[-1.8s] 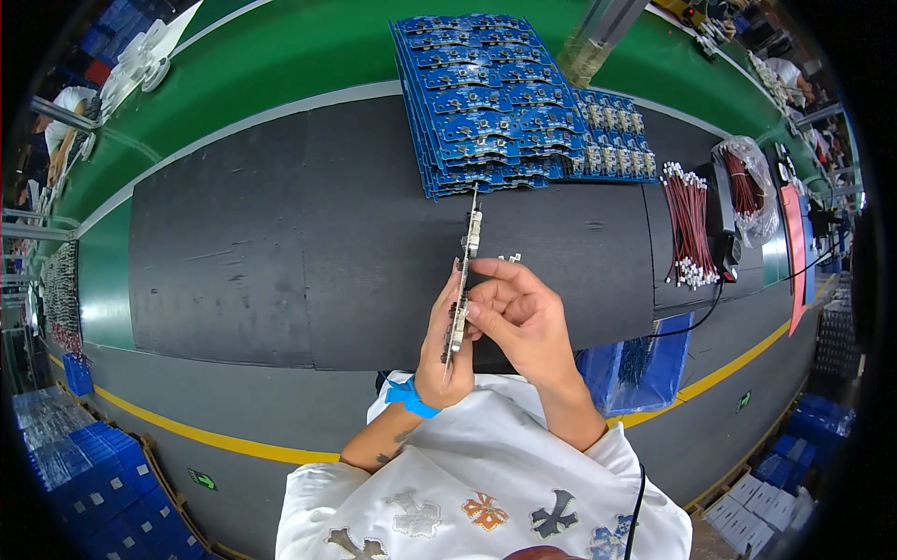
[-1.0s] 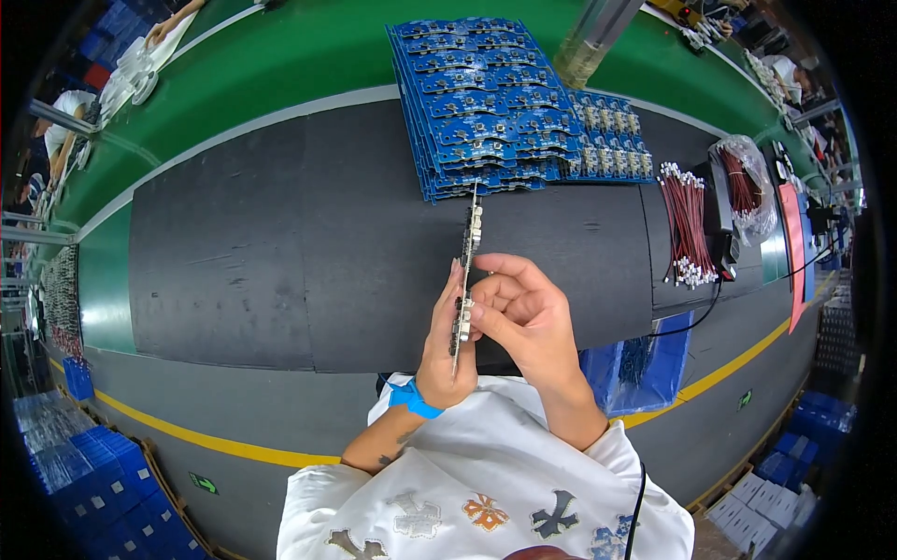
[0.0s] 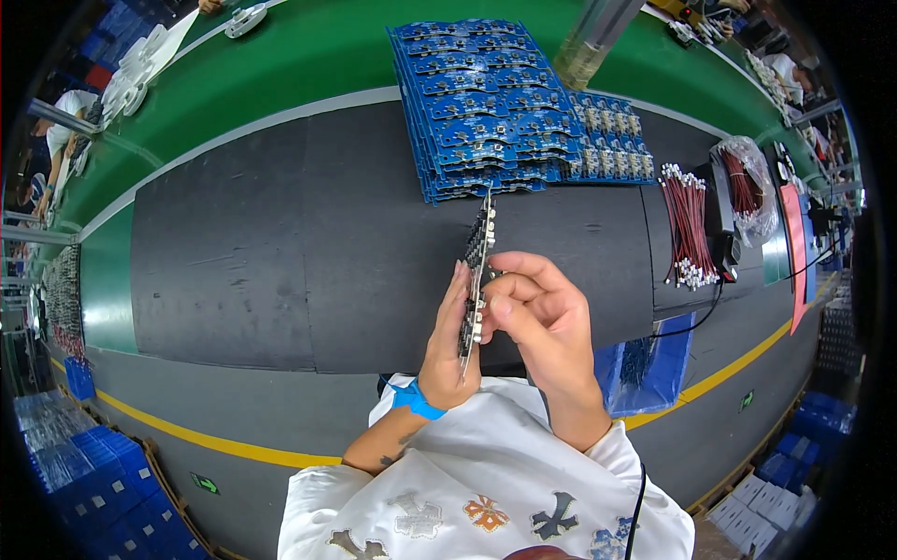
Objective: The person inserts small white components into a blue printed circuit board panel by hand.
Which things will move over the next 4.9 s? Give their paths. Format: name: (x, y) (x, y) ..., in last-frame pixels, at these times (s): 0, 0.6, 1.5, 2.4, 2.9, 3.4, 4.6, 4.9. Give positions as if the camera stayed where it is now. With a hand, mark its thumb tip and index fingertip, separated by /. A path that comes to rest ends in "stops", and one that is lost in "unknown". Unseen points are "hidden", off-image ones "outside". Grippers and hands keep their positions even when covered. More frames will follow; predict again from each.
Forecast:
blue circuit board panel: (476, 283) (476, 281) (472, 275) (358, 308) (349, 304) (346, 300) (451, 357) (441, 357)
pile of small white components: (502, 278) (502, 278) (502, 278) (502, 278) (502, 278) (507, 277) (491, 264) (491, 264)
right hand: (494, 308)/(495, 260) (492, 306)/(491, 257) (544, 363)/(541, 353) (498, 400)/(503, 398) (513, 396)/(512, 391) (503, 316)/(536, 266) (485, 292)/(485, 280) (482, 292)/(484, 280)

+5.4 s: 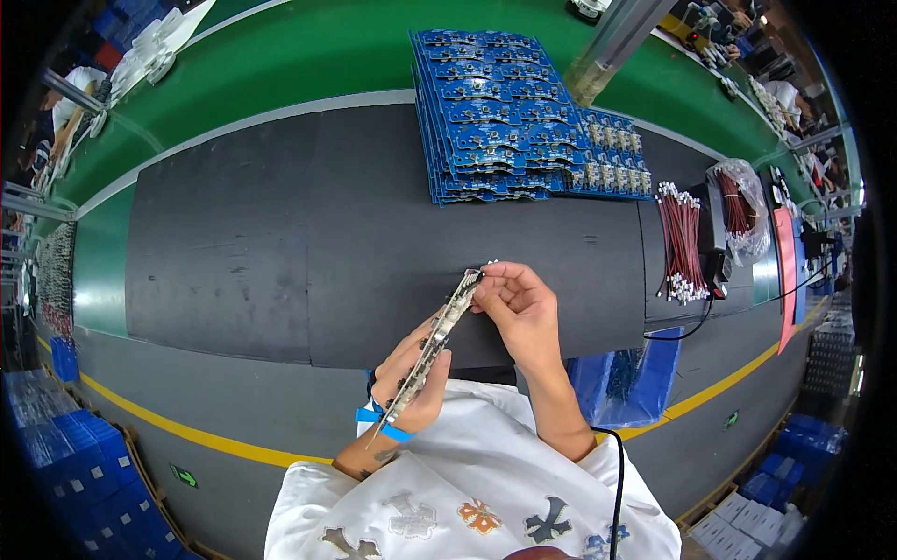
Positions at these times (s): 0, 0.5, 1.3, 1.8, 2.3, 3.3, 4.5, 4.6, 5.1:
blue circuit board panel: (430, 350) (431, 340) (443, 344) (439, 345) (441, 345) (442, 329) stops
left hand: (442, 357)/(436, 339) (441, 351)/(430, 332) (449, 347)/(442, 330) (447, 349)/(442, 327) stops

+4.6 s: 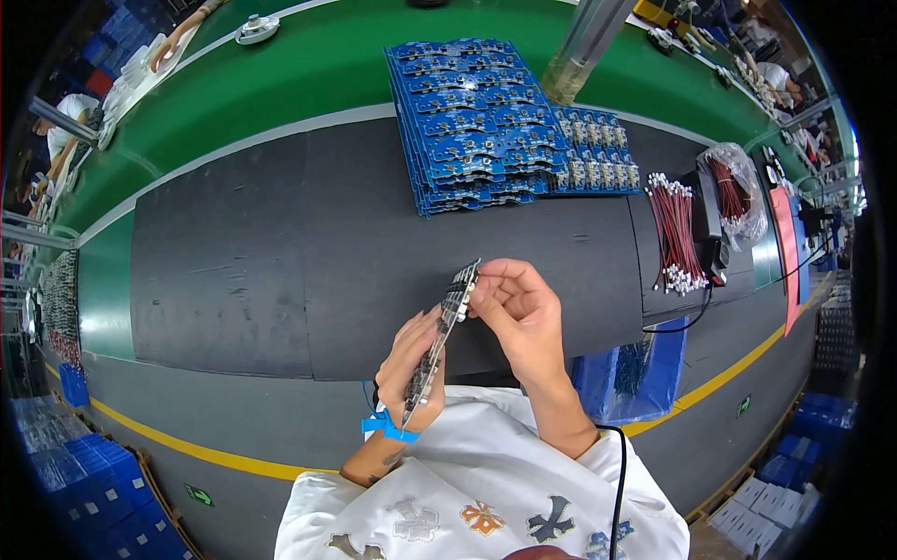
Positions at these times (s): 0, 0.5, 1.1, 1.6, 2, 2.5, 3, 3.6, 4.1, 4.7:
blue circuit board panel: (440, 340) (439, 340) (448, 340) (448, 340) (456, 341) (459, 342) (462, 343) (459, 346) (422, 317) (334, 308)
right hand: (473, 295)/(480, 267) (476, 295)/(482, 268) (480, 296)/(482, 269) (487, 296)/(489, 268) (498, 299)/(497, 273) (504, 292)/(503, 266) (511, 297)/(512, 272) (507, 295)/(509, 265) (509, 297)/(508, 277) (431, 333)/(438, 286)

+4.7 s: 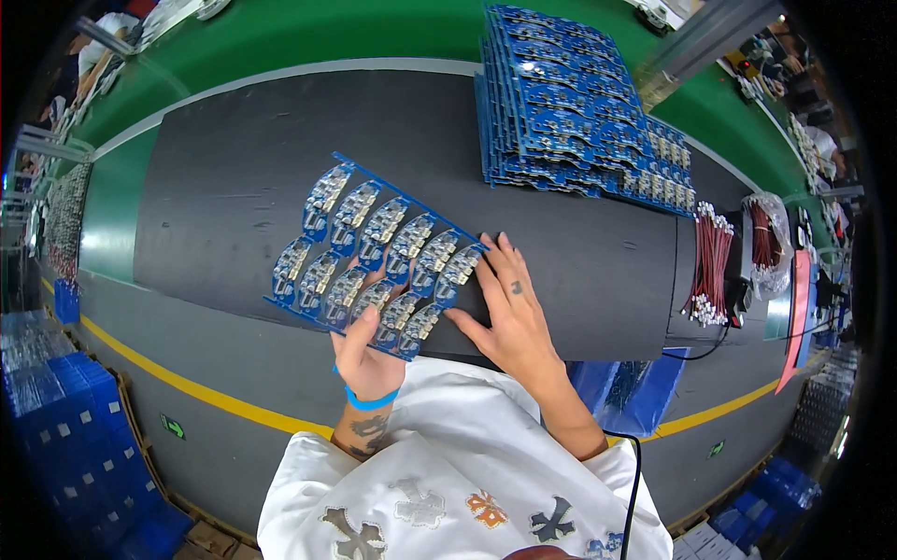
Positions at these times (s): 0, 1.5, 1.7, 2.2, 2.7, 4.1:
blue circuit board panel: (371, 262) (436, 267) (441, 273) (528, 320) (677, 192) (667, 159)
left hand: (367, 315)/(356, 265) (408, 292)/(430, 273) (384, 306)/(406, 281) (475, 341)/(474, 273) (436, 289)/(445, 277) (439, 292)/(445, 281)
right hand: (465, 307)/(484, 260) (592, 272)/(591, 262) (573, 286)/(588, 260) (609, 345)/(609, 327) (710, 262)/(707, 251) (689, 250)/(669, 258)

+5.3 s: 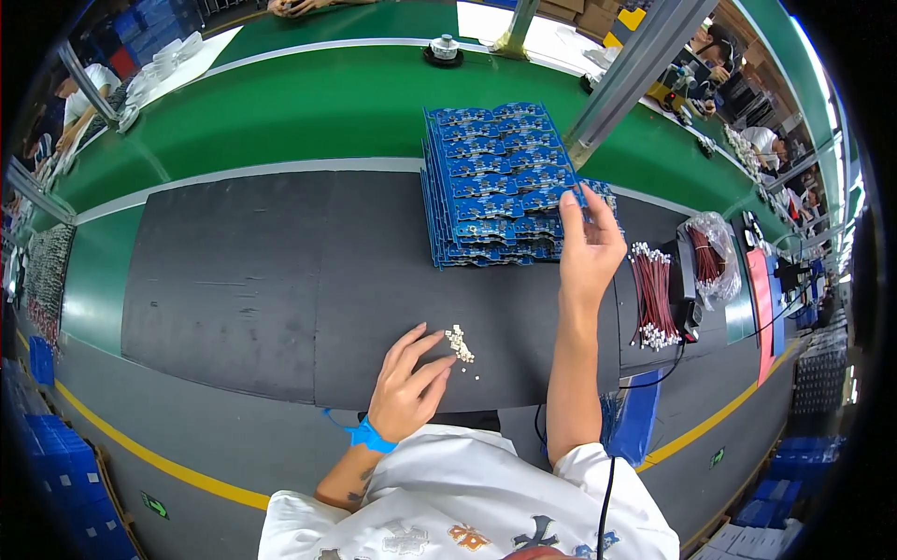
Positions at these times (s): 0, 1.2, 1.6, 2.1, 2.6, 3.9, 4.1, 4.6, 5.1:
blue circuit board panel: (505, 158) (401, 383) (412, 381) (380, 356) (415, 372) (459, 380) (454, 377) (435, 379) (405, 352)
left hand: (443, 372)/(452, 360) (424, 423)/(427, 398) (428, 425)/(421, 395) (419, 405)/(397, 362) (436, 411)/(432, 382) (450, 407)/(434, 365) (442, 405)/(429, 363) (428, 402)/(433, 374) (417, 395)/(405, 363)
right hand: (568, 197)/(579, 187) (454, 394)/(459, 393) (455, 401)/(463, 404) (478, 364)/(490, 372) (449, 389)/(456, 373) (445, 394)/(453, 370) (445, 390)/(454, 367) (436, 394)/(440, 392) (463, 367)/(471, 366)

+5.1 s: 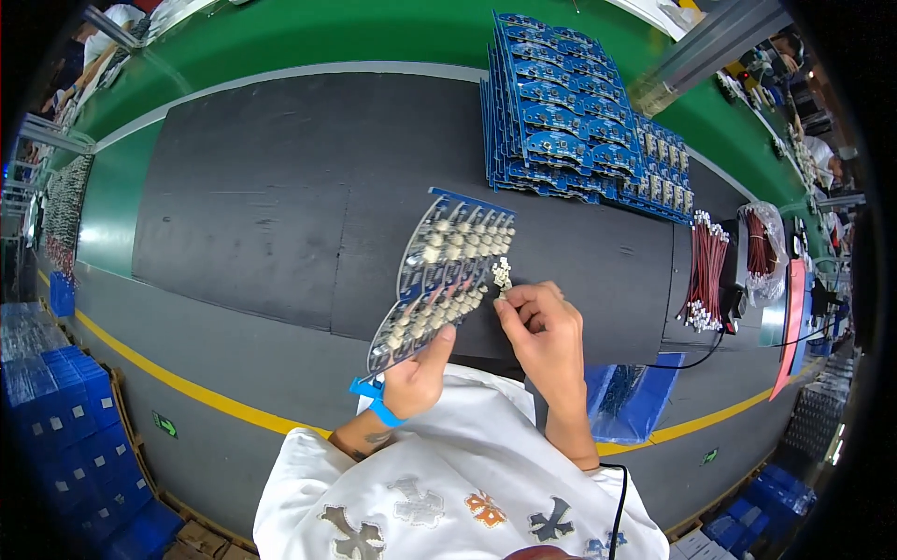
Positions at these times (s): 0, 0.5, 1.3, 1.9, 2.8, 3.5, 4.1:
blue circuit board panel: (442, 280) (468, 316) (453, 289) (466, 309) (469, 297) (400, 263) (414, 288)
left hand: (448, 333)/(440, 293) (454, 347)/(456, 304) (442, 337)/(443, 298) (461, 361)/(439, 308) (482, 360)/(448, 302) (373, 310)/(357, 272) (429, 344)/(385, 288)
right hand: (504, 306)/(513, 306) (458, 346)/(463, 339) (482, 326)/(490, 311) (450, 362)/(450, 352) (463, 365)/(459, 354) (492, 310)/(494, 310) (491, 301)/(487, 315)

